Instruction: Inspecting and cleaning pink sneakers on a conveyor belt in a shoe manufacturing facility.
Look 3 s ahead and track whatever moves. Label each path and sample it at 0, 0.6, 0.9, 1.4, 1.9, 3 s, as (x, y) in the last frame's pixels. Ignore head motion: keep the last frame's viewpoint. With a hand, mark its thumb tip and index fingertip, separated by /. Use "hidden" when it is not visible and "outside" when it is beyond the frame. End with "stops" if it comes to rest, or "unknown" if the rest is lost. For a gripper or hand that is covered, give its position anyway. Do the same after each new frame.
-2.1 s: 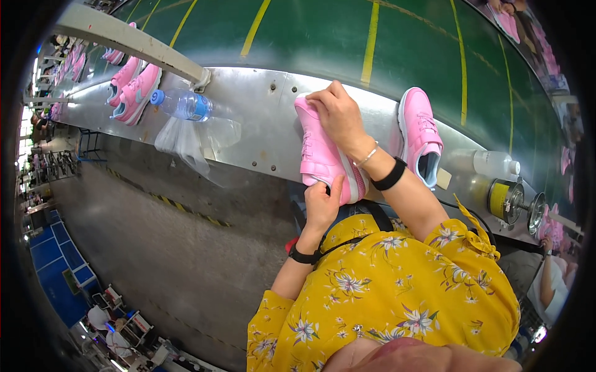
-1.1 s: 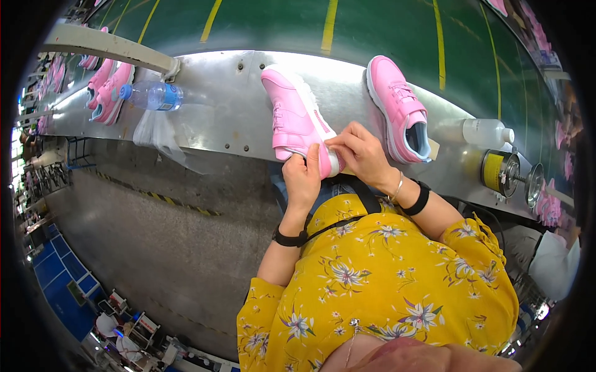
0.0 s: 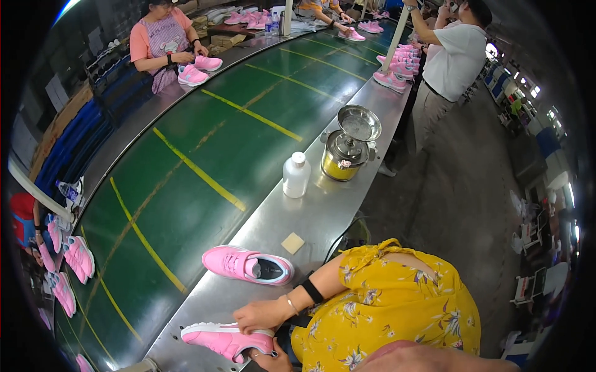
pink sneaker: (226, 340) (219, 342) (213, 339) (194, 339) (224, 345) (243, 345)
small white cloth: hidden hidden hidden hidden (229, 311) (234, 341)
left hand: (272, 340)/(262, 340) (259, 339)/(256, 335) (239, 335)/(241, 332) (204, 339)/(211, 335) (193, 358)/(196, 346) (203, 352)/(204, 345)
right hand: (250, 334)/(248, 331) (243, 332)/(239, 329) (233, 331)/(230, 325) (231, 335)/(227, 332) (223, 312)/(215, 309) (241, 338)/(236, 338)

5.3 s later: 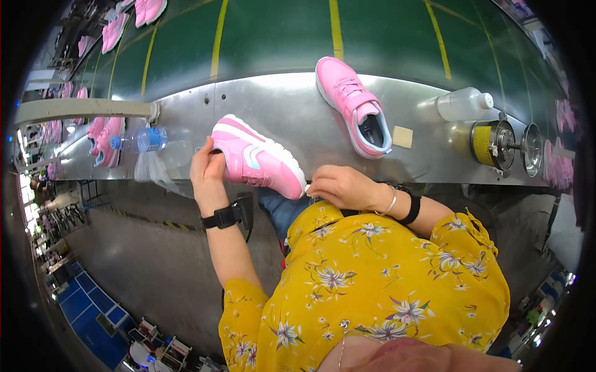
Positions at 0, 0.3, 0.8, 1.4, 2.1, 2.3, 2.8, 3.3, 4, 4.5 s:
pink sneaker: (256, 160) (274, 132) (335, 109) (326, 115) (304, 111) (303, 113) (220, 160) (233, 155) (248, 154) (243, 158)
pink sneaker: (353, 106) (353, 106) (357, 104) (337, 97) (341, 96) (349, 100) (344, 99) stops
small white cloth: (309, 191) (397, 131) (417, 123) stops
left hand: (210, 138)/(221, 136) (249, 134)/(262, 126) (329, 168)/(327, 162) (285, 117)/(282, 112) (283, 133)/(284, 125) (293, 132)/(288, 125) (229, 153)/(257, 127) (250, 172)/(228, 140) (267, 177)/(229, 146) (271, 176)/(226, 151)
right hand: (318, 191)/(315, 186) (400, 140)/(402, 132) (383, 141)/(381, 134) (333, 148)/(343, 140) (321, 166)/(331, 149) (331, 168)/(329, 160) (307, 172)/(293, 165) (299, 147)/(297, 139) (305, 144)/(301, 132) (301, 150)/(294, 132)

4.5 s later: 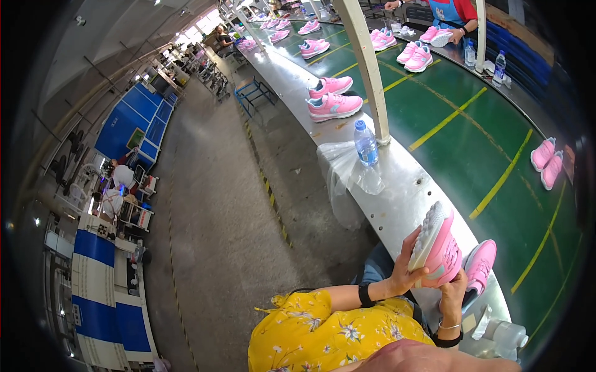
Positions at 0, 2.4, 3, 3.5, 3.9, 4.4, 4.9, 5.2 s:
pink sneaker: (438, 247) (436, 224) stops
pink sneaker: (479, 272) (479, 272) (473, 278) (446, 236) (410, 193) (423, 182) (399, 193) (400, 215)
left hand: (427, 269)/(418, 228) (439, 257)/(449, 244) (441, 274)/(442, 268) (432, 224)/(449, 230) (393, 182)/(423, 188) (410, 172)/(431, 175) (381, 202)/(405, 185) (386, 231)/(408, 204)
right hand: (438, 272)/(443, 260) (480, 304)/(484, 305) (438, 310)/(451, 307) (450, 296)/(456, 286) (485, 182)/(488, 173) (502, 194)/(502, 194) (439, 232)/(440, 212) (434, 249)/(437, 229)

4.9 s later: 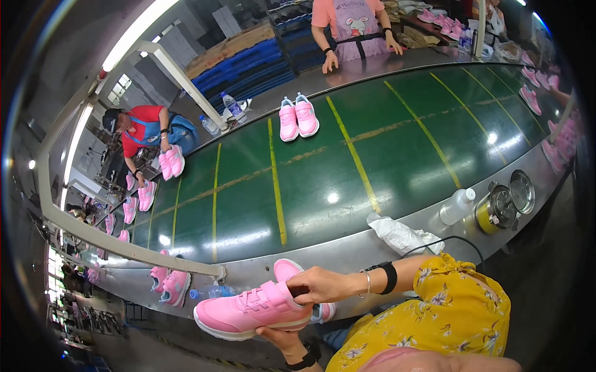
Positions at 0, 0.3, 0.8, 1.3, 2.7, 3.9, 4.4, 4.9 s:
pink sneaker: (298, 282) (298, 282) (298, 282) (298, 282) (298, 282) (304, 289) (315, 300) (316, 279)
pink sneaker: (253, 312) (271, 322) (283, 326) (285, 324) (346, 282) (344, 278) (337, 278) (335, 263)
crumpled white stuffing paper: (397, 235) (397, 235) (397, 235) (397, 235) (381, 246) (372, 236) (363, 250) (373, 218)
left hand: (250, 333)/(253, 299) (274, 343)/(268, 306) (293, 343)/(283, 307) (317, 321)/(305, 274) (327, 279)/(349, 267) (330, 313)/(320, 295) (367, 309)/(355, 293) (356, 300)/(354, 289)
right hand: (299, 301)/(283, 292) (309, 314)/(293, 303) (318, 321)/(305, 311) (322, 318)/(311, 311) (406, 257)/(404, 250) (394, 255)/(390, 247) (376, 268)/(373, 265) (390, 235)/(389, 227)

